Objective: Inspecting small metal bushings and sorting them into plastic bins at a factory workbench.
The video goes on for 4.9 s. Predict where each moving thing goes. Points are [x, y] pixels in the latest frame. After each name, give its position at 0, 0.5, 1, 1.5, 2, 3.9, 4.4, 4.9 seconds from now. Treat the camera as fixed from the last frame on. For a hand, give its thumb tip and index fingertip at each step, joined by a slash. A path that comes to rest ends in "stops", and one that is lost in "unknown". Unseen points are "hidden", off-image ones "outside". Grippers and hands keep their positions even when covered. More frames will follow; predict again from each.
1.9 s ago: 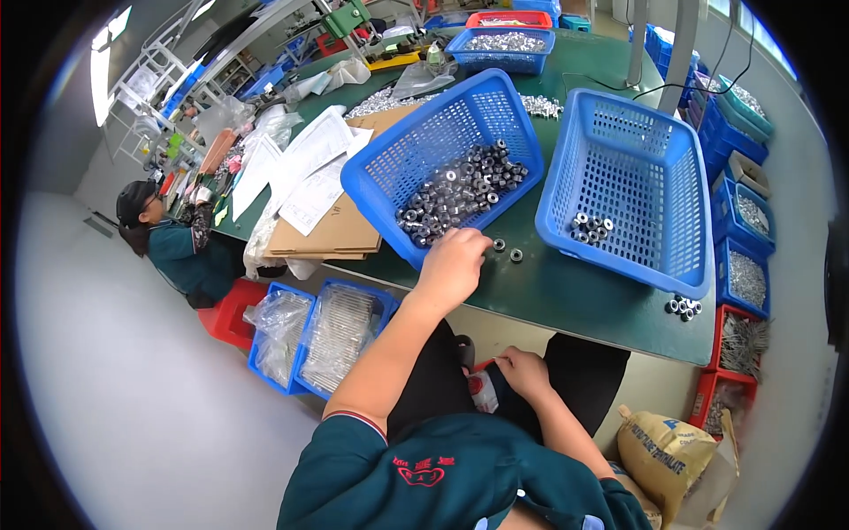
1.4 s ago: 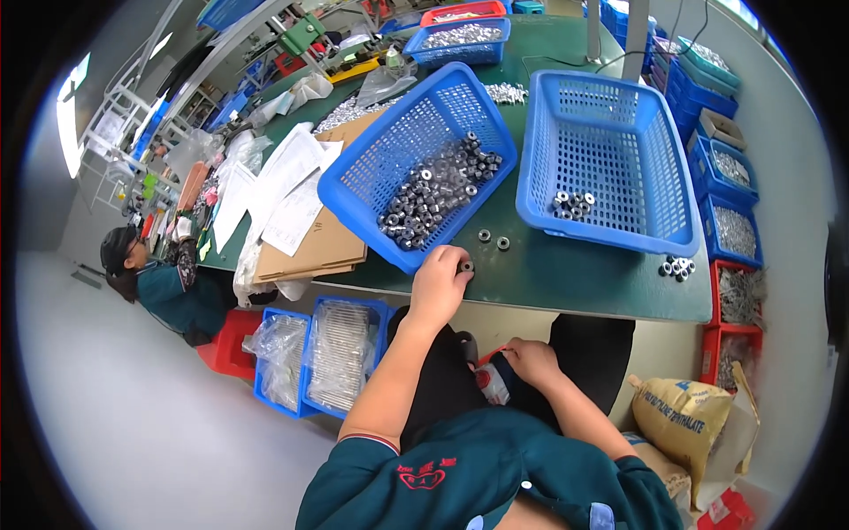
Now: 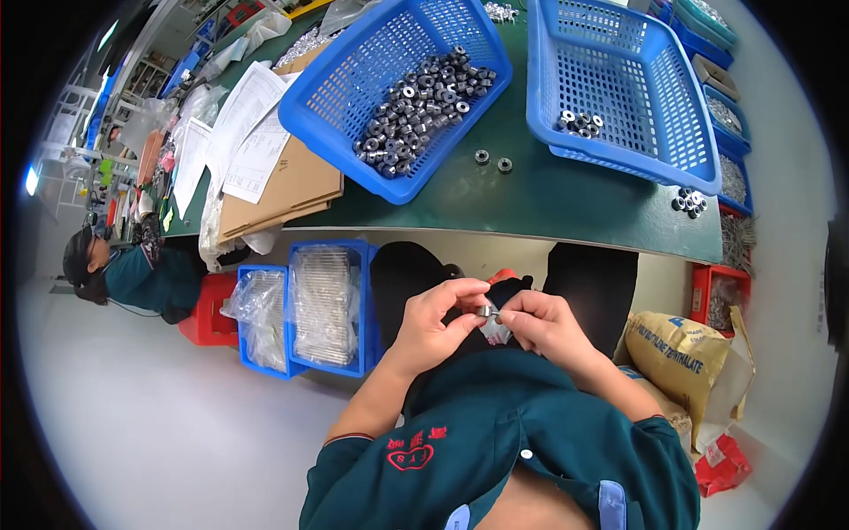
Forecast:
small metal bushing: [484, 311] [472, 296] [484, 293] [545, 159] hidden hidden hidden hidden
small metal bushing: [504, 164] [504, 164] [504, 164] [504, 164] [504, 164] [494, 298] hidden hidden
left hand: [481, 316]/[483, 290] [465, 301]/[465, 284] [479, 300]/[476, 284] [535, 169]/[546, 154] [564, 119]/[575, 120] [483, 302]/[487, 269] [488, 297]/[512, 261] [579, 129]/[597, 126]
right hand: [505, 316]/[503, 323] [505, 306]/[507, 306] [504, 306]/[508, 301] [506, 272]/[503, 277] [501, 270]/[502, 268] [516, 300]/[511, 311] [524, 304]/[521, 298] [501, 281]/[505, 277]

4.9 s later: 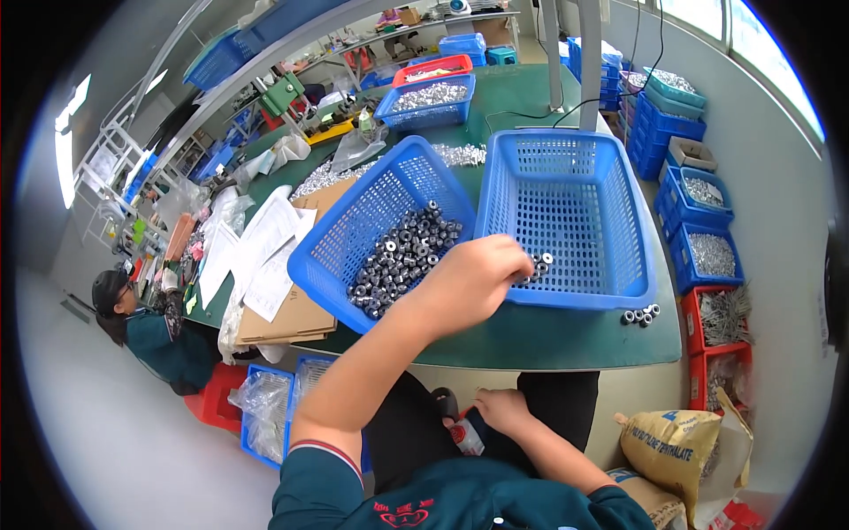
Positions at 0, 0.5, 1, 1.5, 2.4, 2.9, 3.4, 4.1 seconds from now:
thin metal pin gauge: hidden hidden hidden hidden [453, 414] [448, 409] [455, 397] hidden
small metal bushing: [444, 300] [444, 300] [444, 300] [441, 362] [447, 414] [438, 403] [447, 390] hidden
left hand: [510, 278]/[524, 273] [532, 232]/[543, 226] [443, 304]/[439, 295] [437, 370]/[436, 351] [440, 417]/[445, 403] [425, 404]/[428, 392] [441, 394]/[439, 382] [557, 273]/[564, 271]
right hand: [475, 402]/[480, 399] [478, 393]/[480, 390] [475, 397]/[477, 395] [477, 408]/[479, 401] [459, 414]/[463, 423] [452, 413]/[456, 412] [460, 400]/[456, 406] [475, 388]/[479, 387]

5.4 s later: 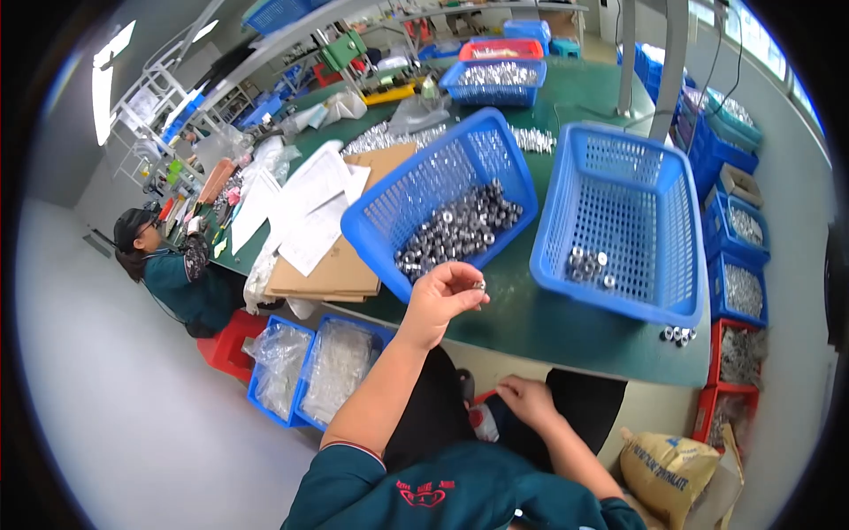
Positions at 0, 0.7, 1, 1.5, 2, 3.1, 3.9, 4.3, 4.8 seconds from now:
small metal bushing: [479, 285] [477, 391] [476, 395] [471, 403] [482, 397] hidden hidden hidden hidden
left hand: [479, 294]/[477, 278] [470, 400]/[480, 381] [470, 403]/[481, 383] [468, 401]/[476, 388] [474, 392]/[479, 383] [600, 264]/[610, 262] [488, 244]/[489, 232] [486, 245]/[490, 235] [477, 336]/[475, 318]
right hand: [500, 388]/[500, 385] [494, 403]/[499, 403] [490, 407]/[497, 407] [499, 415]/[502, 412] [495, 409]/[501, 405] [498, 383]/[502, 381] [501, 383]/[504, 381] [506, 381]/[510, 379] [507, 389]/[509, 381]

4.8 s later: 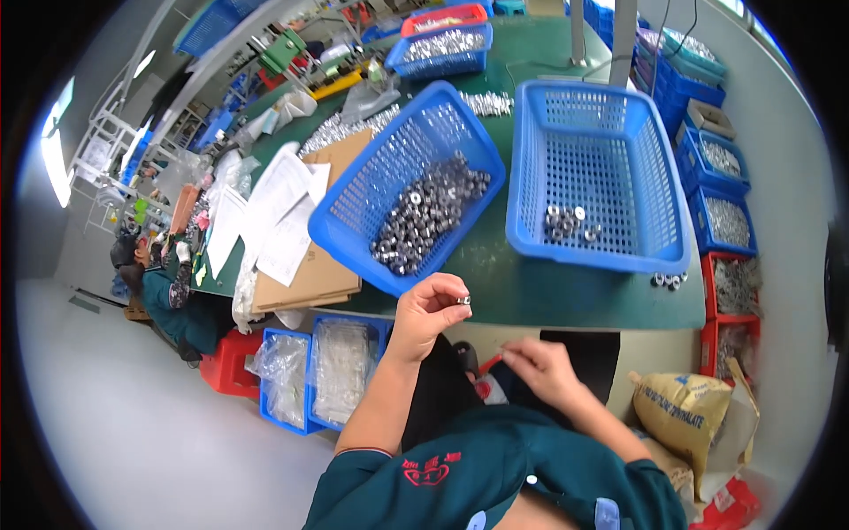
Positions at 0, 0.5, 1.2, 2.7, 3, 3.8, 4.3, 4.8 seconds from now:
thin metal pin gauge: hidden [468, 354] [477, 353] [548, 296] [547, 297] [547, 296] [546, 294] [531, 290]
small metal bushing: [464, 299] [456, 350] [460, 352] hidden hidden hidden hidden hidden
left hand: [466, 312]/[460, 295] [453, 356]/[450, 334] [457, 356]/[462, 325] [599, 214]/[605, 209] [446, 202]/[444, 194] [445, 223]/[427, 212] [466, 238]/[457, 225] [476, 247]/[473, 242]
right hand: [506, 358]/[507, 351] [482, 361]/[483, 355] [478, 358]/[480, 356] [552, 298]/[555, 298] [552, 301]/[555, 299] unknown

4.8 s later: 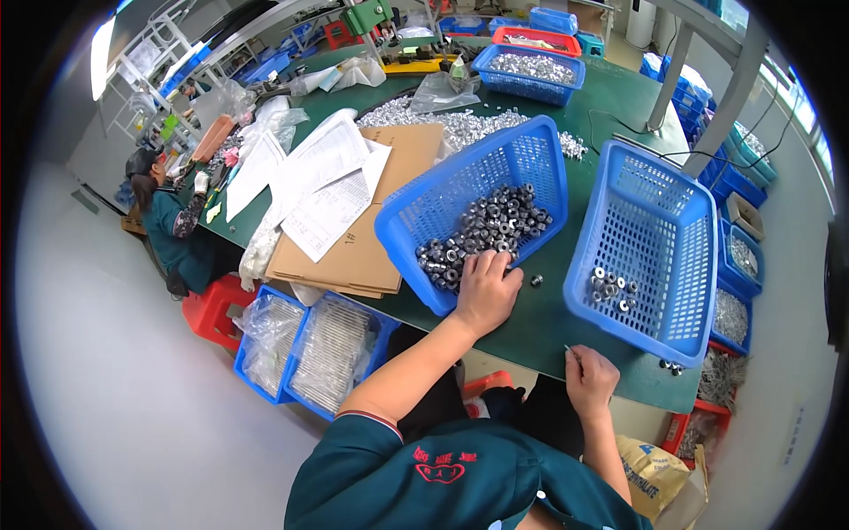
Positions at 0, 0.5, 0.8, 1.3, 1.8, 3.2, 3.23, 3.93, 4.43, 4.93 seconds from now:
thin metal pin gauge: [557, 340] [545, 332] [531, 306] [546, 319] hidden [527, 314] [527, 314] [523, 308] [521, 304] [518, 322]
left hand: [518, 283]/[517, 277] [524, 297]/[527, 281] [523, 300]/[527, 285] [506, 284]/[504, 257] [507, 281]/[505, 257] [477, 316]/[480, 297] [477, 315]/[480, 295] [493, 309]/[488, 295] [489, 318]/[490, 304] [494, 331]/[503, 320]

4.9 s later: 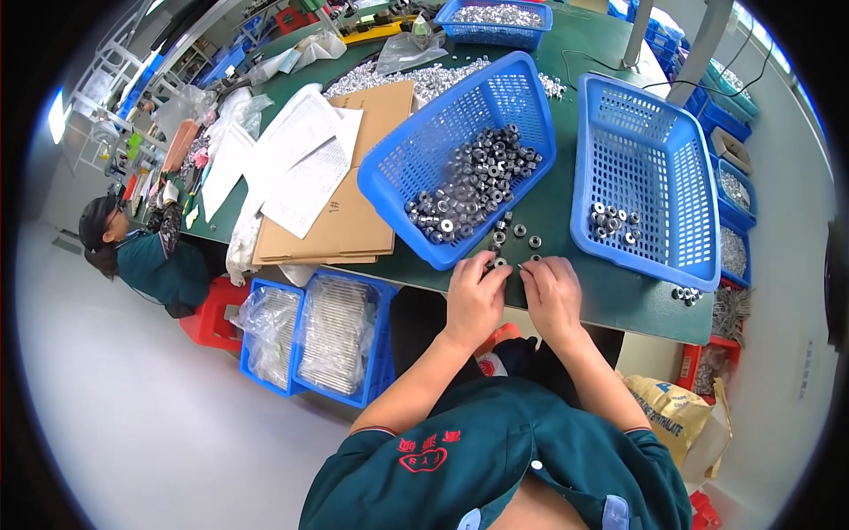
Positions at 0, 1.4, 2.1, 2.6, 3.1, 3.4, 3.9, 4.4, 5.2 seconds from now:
thin metal pin gauge: [523, 268] [531, 304] [521, 342] [521, 341] [552, 325] [570, 316] [565, 330] [549, 336] [537, 334]
small metal bushing: [500, 264] [502, 303] [512, 340] [511, 337] hidden hidden hidden hidden hidden
small metal bushing: hidden [528, 269] [528, 269] [528, 269] [528, 269] [528, 269] [528, 269] [520, 269] [514, 323]
left hand: [499, 281]/[508, 268] [498, 312]/[497, 294] [500, 342]/[515, 312] [501, 341]/[522, 304] [526, 334]/[558, 292] [585, 240]/[605, 230] [606, 203]/[612, 204] [516, 276]/[514, 268] [507, 332]/[510, 315]
right hand: [527, 274]/[529, 268] [536, 310]/[539, 300] [528, 344]/[525, 349] [528, 346]/[531, 342] [538, 340]/[539, 337] [573, 322]/[566, 324] [568, 334]/[562, 336] [553, 340]/[549, 341] [539, 340]/[546, 335]

